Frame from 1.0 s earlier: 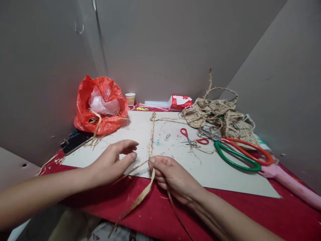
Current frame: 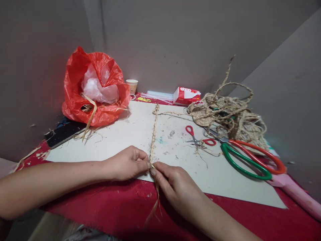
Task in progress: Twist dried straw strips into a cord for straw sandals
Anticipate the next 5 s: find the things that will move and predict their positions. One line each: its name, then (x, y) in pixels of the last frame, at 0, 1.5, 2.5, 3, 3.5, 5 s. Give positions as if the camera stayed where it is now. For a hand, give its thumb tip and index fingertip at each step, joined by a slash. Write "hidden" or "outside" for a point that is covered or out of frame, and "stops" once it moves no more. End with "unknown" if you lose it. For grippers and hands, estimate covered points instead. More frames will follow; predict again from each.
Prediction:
left hand: (154, 166)/(148, 174) (161, 168)/(156, 181) (144, 184)/(146, 182) (148, 228)/(147, 230) (149, 169)/(149, 180) (154, 168)/(149, 179)
right hand: (152, 170)/(155, 181) (152, 159)/(148, 167) (147, 163)/(159, 182) (149, 163)/(152, 178) (147, 165)/(149, 179) (143, 192)/(143, 203)

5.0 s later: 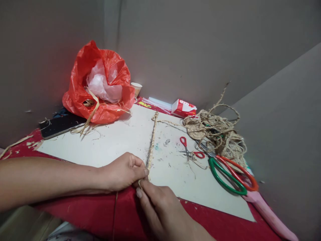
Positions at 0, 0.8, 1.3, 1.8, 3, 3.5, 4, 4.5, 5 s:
braided straw cord with loose strands: (149, 159) (144, 150) (142, 141) (149, 140) (200, 112) (181, 120) (182, 127) (184, 127) (193, 117)
left hand: (151, 173)/(146, 182) (143, 161)/(136, 168) (135, 159)/(131, 163) (136, 159)/(130, 162) (203, 102)/(196, 113) (186, 115)/(176, 123) (193, 123)/(180, 131) (196, 122)/(181, 131) (198, 122)/(186, 133)
right hand: (138, 195)/(136, 205) (167, 148)/(163, 160) (166, 113)/(166, 115) (158, 104)/(158, 104) (216, 111)/(209, 117) (184, 126)/(184, 125) (182, 134)/(182, 134) (186, 134)/(186, 132) (208, 116)/(204, 117)

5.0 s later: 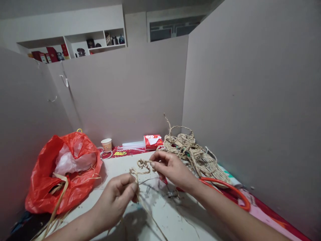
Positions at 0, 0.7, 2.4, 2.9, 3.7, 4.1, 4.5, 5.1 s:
braided straw cord with loose strands: (137, 173) (132, 183) (131, 183) (133, 166) (129, 161) (131, 166) (127, 169) (128, 168)
right hand: (150, 164)/(149, 166) (138, 195)/(140, 201) (133, 183)/(137, 192) (156, 153)/(158, 160) (160, 130)/(161, 130) (136, 164)/(139, 165) (129, 160)/(131, 163) (134, 159)/(135, 162)

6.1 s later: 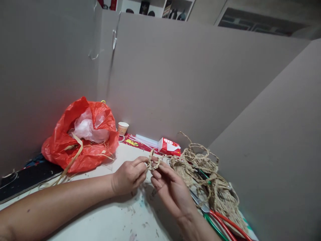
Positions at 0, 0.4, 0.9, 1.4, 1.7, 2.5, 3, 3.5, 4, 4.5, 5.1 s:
braided straw cord with loose strands: (152, 164) (151, 165) (156, 174) (146, 162) (144, 158) (142, 162) stops
left hand: (145, 172)/(147, 176) (145, 181)/(148, 183) (148, 187)/(148, 190) (143, 166)/(144, 171) (147, 156)/(146, 159) (140, 162)/(140, 164) (142, 161)/(141, 162) (146, 162)/(145, 163) (144, 162)/(142, 164) (144, 164)/(142, 165) (140, 162)/(138, 164)
right hand: (160, 165)/(157, 160) (154, 165)/(152, 167) (162, 157)/(168, 166) (149, 147)/(149, 148) (143, 145)/(144, 144) (148, 156)/(146, 160) (159, 162)/(158, 162) (140, 163)/(143, 168) (141, 164)/(142, 166) (142, 162)/(146, 167) (142, 165)/(145, 167)

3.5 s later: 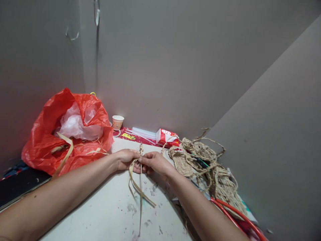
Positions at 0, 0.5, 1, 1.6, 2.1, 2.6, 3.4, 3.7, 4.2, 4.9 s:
left hand: (144, 157)/(143, 158) (142, 158)/(140, 160) (141, 160)/(139, 161) (138, 158)/(135, 160) (143, 172)/(145, 173) (143, 160)/(143, 161) (143, 158)/(139, 161) (143, 158)/(141, 161) (145, 160)/(143, 163) (144, 158)/(142, 161)
right hand: (138, 159)/(141, 164) (139, 160)/(140, 162) (140, 158)/(144, 162) (140, 161)/(143, 163) (140, 157)/(144, 164) (138, 155)/(136, 154) (144, 160)/(145, 165) (146, 161)/(149, 167) (146, 161)/(146, 165) (143, 165)/(150, 176)

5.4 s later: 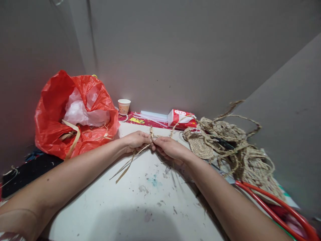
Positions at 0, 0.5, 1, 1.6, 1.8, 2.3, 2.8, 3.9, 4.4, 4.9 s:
braided straw cord with loose strands: (151, 139) (151, 139) (151, 139) (154, 138) (154, 139) (153, 139) (152, 139) (152, 141) (152, 141) (156, 143)
left hand: (155, 142)/(154, 146) (150, 142)/(148, 147) (152, 156)/(154, 154) (155, 142)/(154, 149) (153, 143)/(155, 148) (154, 142)/(152, 147) (154, 143)/(153, 148) (157, 145)/(154, 148) (159, 144)/(152, 147) (130, 161)/(126, 168)
right hand: (151, 140)/(155, 148) (152, 144)/(156, 147) (151, 145)/(158, 149) (153, 141)/(159, 145) (153, 142)/(157, 146) (154, 145)/(156, 150) (155, 145)/(154, 153) (150, 140)/(156, 147) (151, 140)/(158, 147) (153, 138)/(161, 145)

